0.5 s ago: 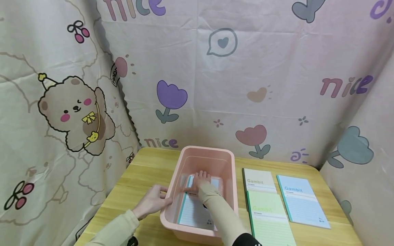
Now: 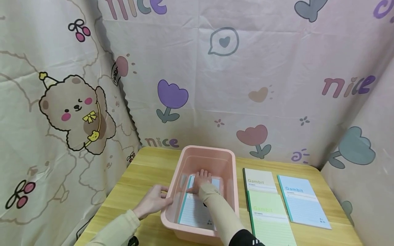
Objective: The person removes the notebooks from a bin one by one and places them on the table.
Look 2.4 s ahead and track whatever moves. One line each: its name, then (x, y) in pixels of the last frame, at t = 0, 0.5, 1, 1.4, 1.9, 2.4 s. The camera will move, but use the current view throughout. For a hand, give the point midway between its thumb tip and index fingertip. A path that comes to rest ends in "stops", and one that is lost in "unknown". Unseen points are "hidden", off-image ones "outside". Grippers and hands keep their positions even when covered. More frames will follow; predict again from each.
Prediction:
light blue notebook with teal spine: (199, 202) (200, 201) (204, 196) (205, 185) (211, 172) (267, 173)
right hand: (188, 184) (188, 185) (188, 179) (188, 167) (192, 151) (244, 143)

